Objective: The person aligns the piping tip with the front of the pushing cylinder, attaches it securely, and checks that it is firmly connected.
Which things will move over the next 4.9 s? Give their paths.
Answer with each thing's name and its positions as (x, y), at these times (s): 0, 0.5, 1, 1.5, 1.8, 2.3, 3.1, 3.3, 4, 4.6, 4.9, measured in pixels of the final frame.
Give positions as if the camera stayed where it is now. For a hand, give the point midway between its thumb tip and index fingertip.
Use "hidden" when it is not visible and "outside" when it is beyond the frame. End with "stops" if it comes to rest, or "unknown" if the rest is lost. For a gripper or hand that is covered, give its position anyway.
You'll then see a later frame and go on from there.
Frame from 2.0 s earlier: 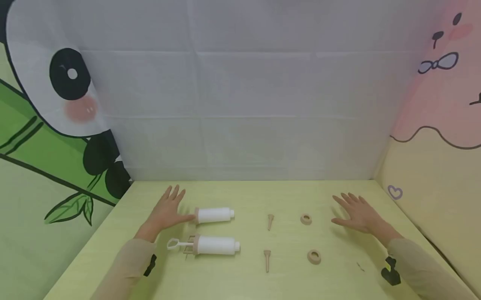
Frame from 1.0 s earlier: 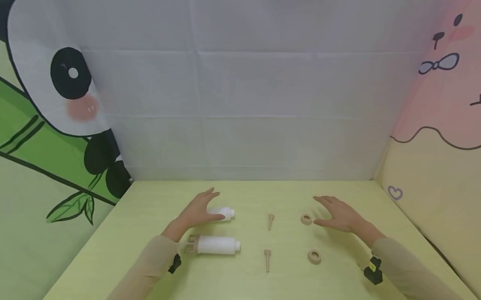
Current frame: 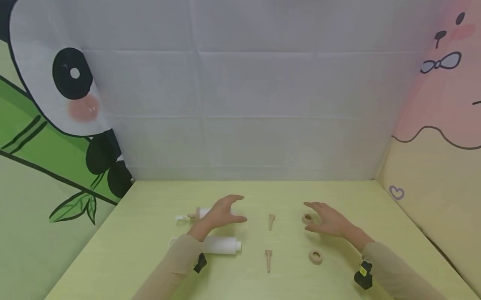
left hand: (238, 207) (248, 209) (256, 210) (263, 211) (265, 214) (264, 216) (267, 218) (267, 220) (269, 219) (264, 215) (260, 213)

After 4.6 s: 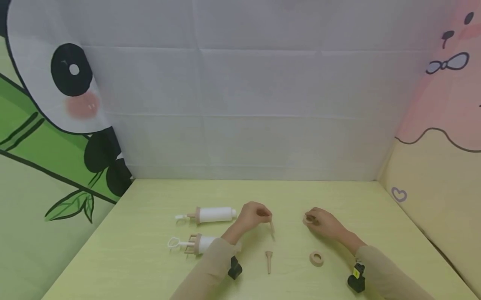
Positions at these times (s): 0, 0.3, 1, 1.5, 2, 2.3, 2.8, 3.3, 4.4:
long beige piping tip: (272, 228) (269, 224) (270, 216) (270, 210) (272, 207) (275, 207) stops
beige coupler ring: (308, 219) (307, 219) (292, 218) (280, 214) (275, 209) (274, 207) (272, 202) stops
left hand: (264, 216) (260, 214) (260, 208) (258, 202) (258, 199) (258, 199) (263, 201) stops
right hand: (298, 218) (297, 219) (282, 217) (270, 214) (267, 209) (266, 206) (267, 203) (265, 202) (263, 204)

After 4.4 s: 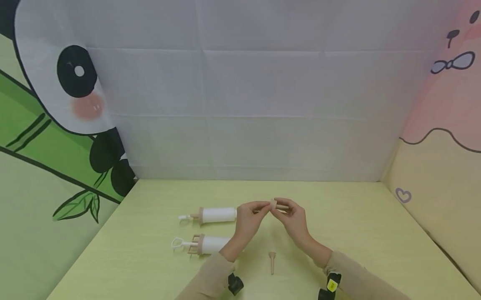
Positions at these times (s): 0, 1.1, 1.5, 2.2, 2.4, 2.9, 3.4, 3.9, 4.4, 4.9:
white piping syringe cylinder: (216, 215) (216, 215) (216, 215) (216, 215) (216, 215) (216, 215) (216, 215) (217, 215) (215, 215) (227, 213)
left hand: (264, 204) (261, 206) (251, 204) (218, 197) (208, 201) (199, 206) (201, 213) (201, 214) (199, 214) (211, 211)

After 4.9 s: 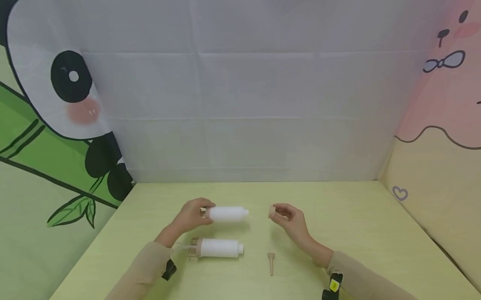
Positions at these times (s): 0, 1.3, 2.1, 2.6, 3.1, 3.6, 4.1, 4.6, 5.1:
white piping syringe cylinder: (224, 214) (239, 215) (242, 216) (241, 215) stops
left hand: (208, 213) (222, 216) stops

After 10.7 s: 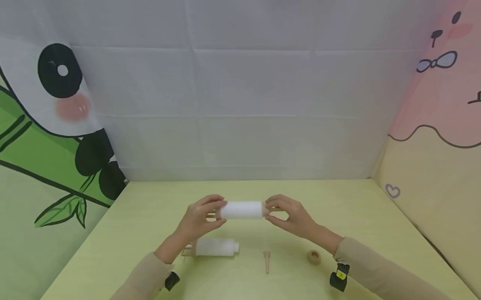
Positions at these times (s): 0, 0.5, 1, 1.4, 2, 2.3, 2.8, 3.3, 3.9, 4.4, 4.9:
white piping syringe cylinder: (238, 210) (238, 210) (239, 210) (240, 208) (241, 208) (242, 209) (241, 209) (240, 212) (231, 209) (221, 206) (212, 211)
long beige piping tip: (275, 209) (275, 210) (276, 208) (276, 208) (278, 207) (278, 209) (277, 208) (277, 213) (266, 209) (254, 206) (243, 209)
beige coupler ring: (265, 209) (265, 210) (265, 209) (266, 208) (267, 207) (268, 208) (267, 208) (266, 212) (255, 209) (244, 205) (233, 210)
left hand: (220, 212) (219, 213) (220, 213) (221, 211) (222, 210) (223, 211) (222, 210) (222, 212) (212, 209) (203, 207) (196, 210)

